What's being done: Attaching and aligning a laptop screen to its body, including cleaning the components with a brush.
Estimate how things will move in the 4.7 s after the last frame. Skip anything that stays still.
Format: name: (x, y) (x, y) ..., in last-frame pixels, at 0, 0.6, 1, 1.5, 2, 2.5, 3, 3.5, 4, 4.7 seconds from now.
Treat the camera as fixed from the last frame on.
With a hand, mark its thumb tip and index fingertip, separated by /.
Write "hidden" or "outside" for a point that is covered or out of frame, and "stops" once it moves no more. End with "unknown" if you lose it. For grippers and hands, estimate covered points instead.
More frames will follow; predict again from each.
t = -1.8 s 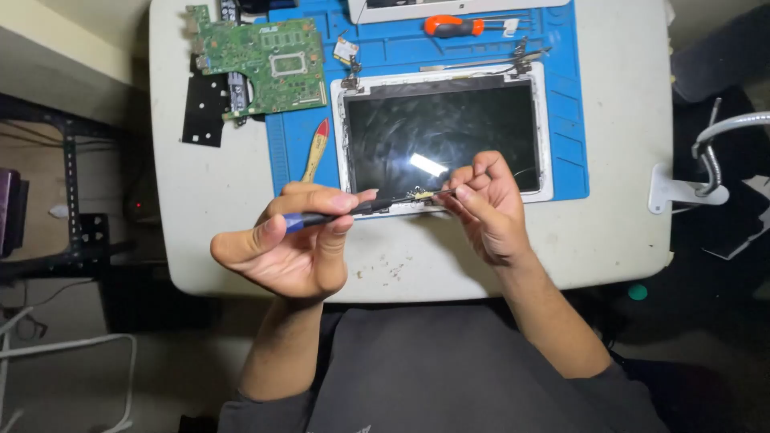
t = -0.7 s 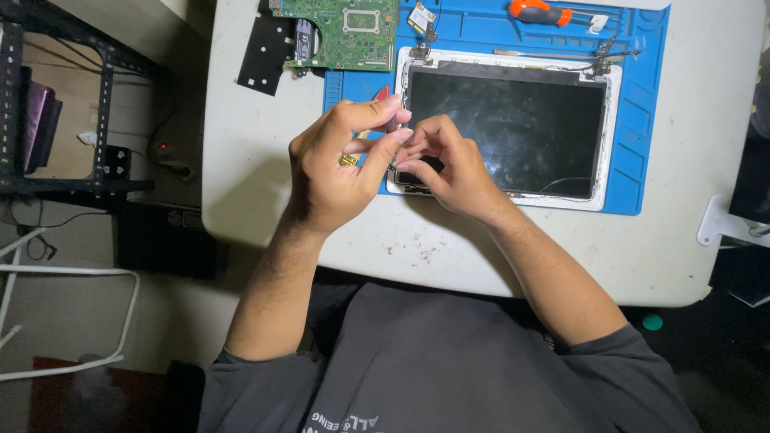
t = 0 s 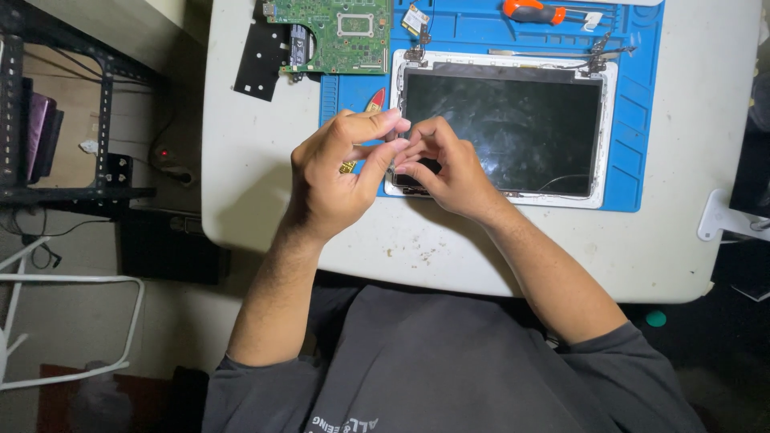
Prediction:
precision screwdriver with black and blue handle: (393, 137) hidden hidden hidden hidden hidden hidden hidden hidden (385, 160)
left hand: (400, 139)/(395, 114) (411, 157)/(430, 148) (427, 161)/(431, 147) (418, 155)/(417, 141) (420, 178)/(417, 160) (418, 170)/(423, 152) (427, 175)/(432, 153) (426, 167)/(429, 150) (420, 170)/(425, 164) (347, 142)/(299, 137)
right hand: (397, 168)/(410, 144) (396, 171)/(396, 169) (397, 160)/(415, 164) (399, 164)/(403, 171) (390, 172)/(411, 169) (384, 172)/(412, 166) (387, 169)/(422, 167) (394, 165)/(420, 163) (396, 167)/(411, 169) (672, 139)/(672, 129)

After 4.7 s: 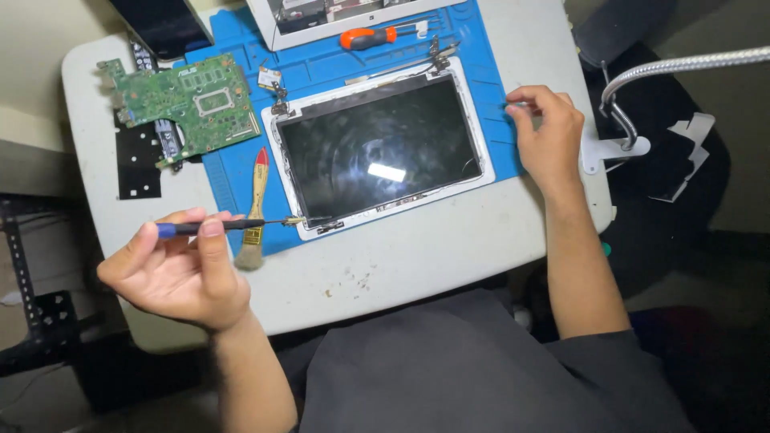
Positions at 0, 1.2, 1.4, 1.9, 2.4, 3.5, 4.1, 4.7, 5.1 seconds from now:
precision screwdriver with black and blue handle: (250, 224) (275, 230) (298, 245) (313, 255) (320, 257) (458, 124) (526, 105) stops
left hand: (203, 222)/(149, 237) (197, 249)/(127, 272) (226, 275)/(150, 308) (246, 292)/(169, 330) (269, 292)/(193, 333) (468, 129)/(460, 108) (543, 106)/(553, 82) stops
right hand: (513, 106)/(508, 98) (410, 193)/(420, 159) (411, 198)/(413, 162) (408, 206)/(414, 167) (405, 207)/(415, 167) (460, 156)/(463, 142) (506, 137)/(503, 134) stops

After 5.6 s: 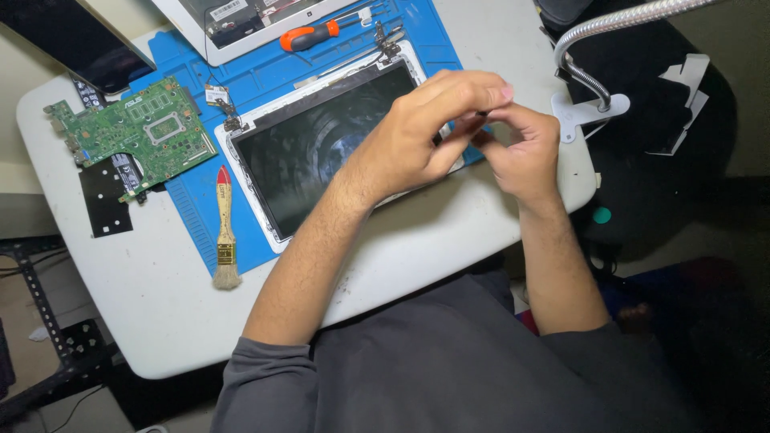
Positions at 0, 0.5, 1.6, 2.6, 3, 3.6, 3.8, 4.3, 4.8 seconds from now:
precision screwdriver with black and blue handle: (484, 115) hidden hidden hidden hidden (341, 201) (226, 248) (172, 258) (182, 254)
wooden paintbrush with red tip: (225, 227) (225, 227) (225, 227) (225, 227) (225, 227) (225, 227) (225, 227) (219, 245) (292, 229)
left hand: (472, 116)/(505, 99) (494, 119)/(498, 117) (496, 119)/(487, 98) (484, 107)/(471, 113) (472, 117)/(485, 99) (302, 254)/(309, 246) (200, 289)/(200, 263) (164, 295)/(150, 277) (272, 289)/(248, 251)
right hand: (468, 126)/(469, 120) (484, 125)/(477, 119) (472, 118)/(483, 113) (466, 121)/(473, 135) (465, 129)/(462, 113) (304, 235)/(305, 239) (242, 252)/(247, 251) (204, 247)/(193, 244) (273, 216)/(266, 210)

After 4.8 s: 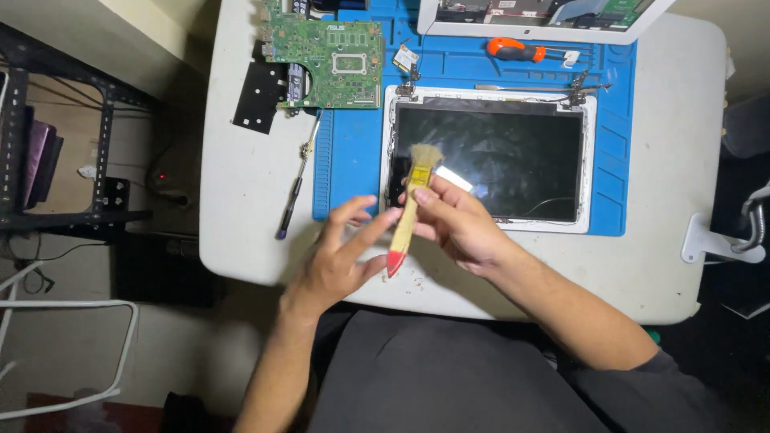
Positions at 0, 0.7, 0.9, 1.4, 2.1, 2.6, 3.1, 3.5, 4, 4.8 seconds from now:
wooden paintbrush with red tip: (409, 209) (397, 128) (390, 189) (398, 229) (409, 162) (423, 211) (577, 172) (598, 227) (598, 244) (600, 145)
left hand: (398, 257)/(398, 214) (415, 136)/(415, 124) (396, 200)/(411, 190) (417, 234)/(422, 233) (421, 169)/(426, 159) (423, 209)/(419, 215) (590, 182)/(590, 180) (599, 223)/(617, 220) (600, 260)/(601, 260) (595, 140)/(605, 146)
right hand: (418, 193)/(406, 183) (449, 177)/(468, 125) (448, 175)/(468, 124) (447, 176)/(466, 122) (473, 169)/(469, 122) (589, 168)/(607, 147) (608, 167)/(607, 155) (612, 170)/(608, 159) (611, 171)/(603, 159) (597, 171)/(594, 164)

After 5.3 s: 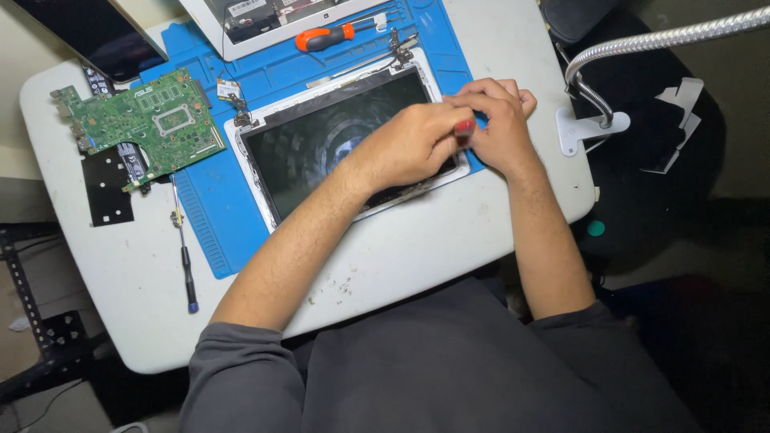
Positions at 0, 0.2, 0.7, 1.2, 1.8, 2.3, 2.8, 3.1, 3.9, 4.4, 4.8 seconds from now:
wooden paintbrush with red tip: (463, 127) (453, 117) (364, 72) (439, 115) (442, 197) (328, 240) (302, 247) (304, 246) (226, 256) (190, 197) (312, 238)
white laptop screen bezel: hidden hidden hidden hidden hidden outside outside outside (378, 140) (376, 174) (378, 175)
left hand: (465, 137)/(469, 139) (446, 125)/(446, 135) (375, 78)/(369, 88) (424, 117)/(434, 117) (448, 206)/(439, 205) (331, 238)/(345, 235) (302, 245)/(317, 242) (303, 243)/(318, 242) (197, 252)/(220, 249) (211, 182)/(203, 184) (322, 226)/(321, 221)
right hand: (453, 116)/(446, 107) (456, 111)/(448, 111) (442, 117)/(441, 105) (441, 114)/(443, 110) (449, 107)/(442, 101) outside outside outside (474, 71)/(429, 86) (424, 137)/(394, 151) (424, 133)/(398, 147)

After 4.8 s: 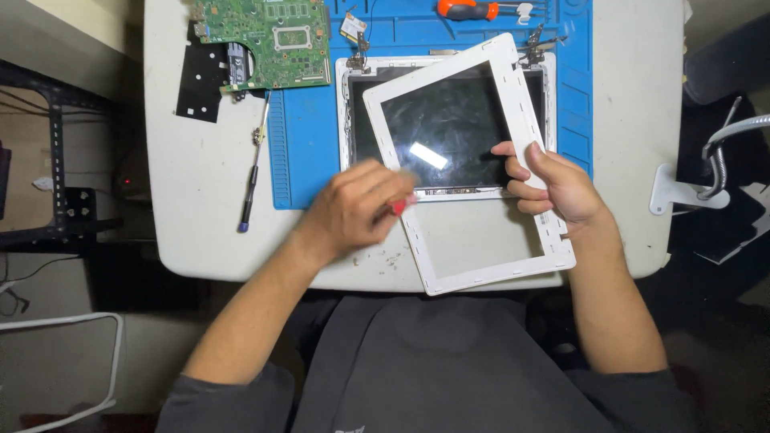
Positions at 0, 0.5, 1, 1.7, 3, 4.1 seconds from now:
wooden paintbrush with red tip: (398, 207) (409, 286) (418, 308) (433, 291) (515, 96) (543, 261)
left hand: (415, 199)/(411, 194) (430, 285)/(421, 283) (436, 309)/(442, 307) (449, 308)/(423, 307) (534, 101)/(528, 95) (550, 286)/(559, 269)
right hand: (532, 144)/(496, 149) (531, 138)/(497, 145) (531, 139)/(496, 146) (530, 140)/(500, 132) (566, 130)/(504, 127) (522, 147)/(509, 116)

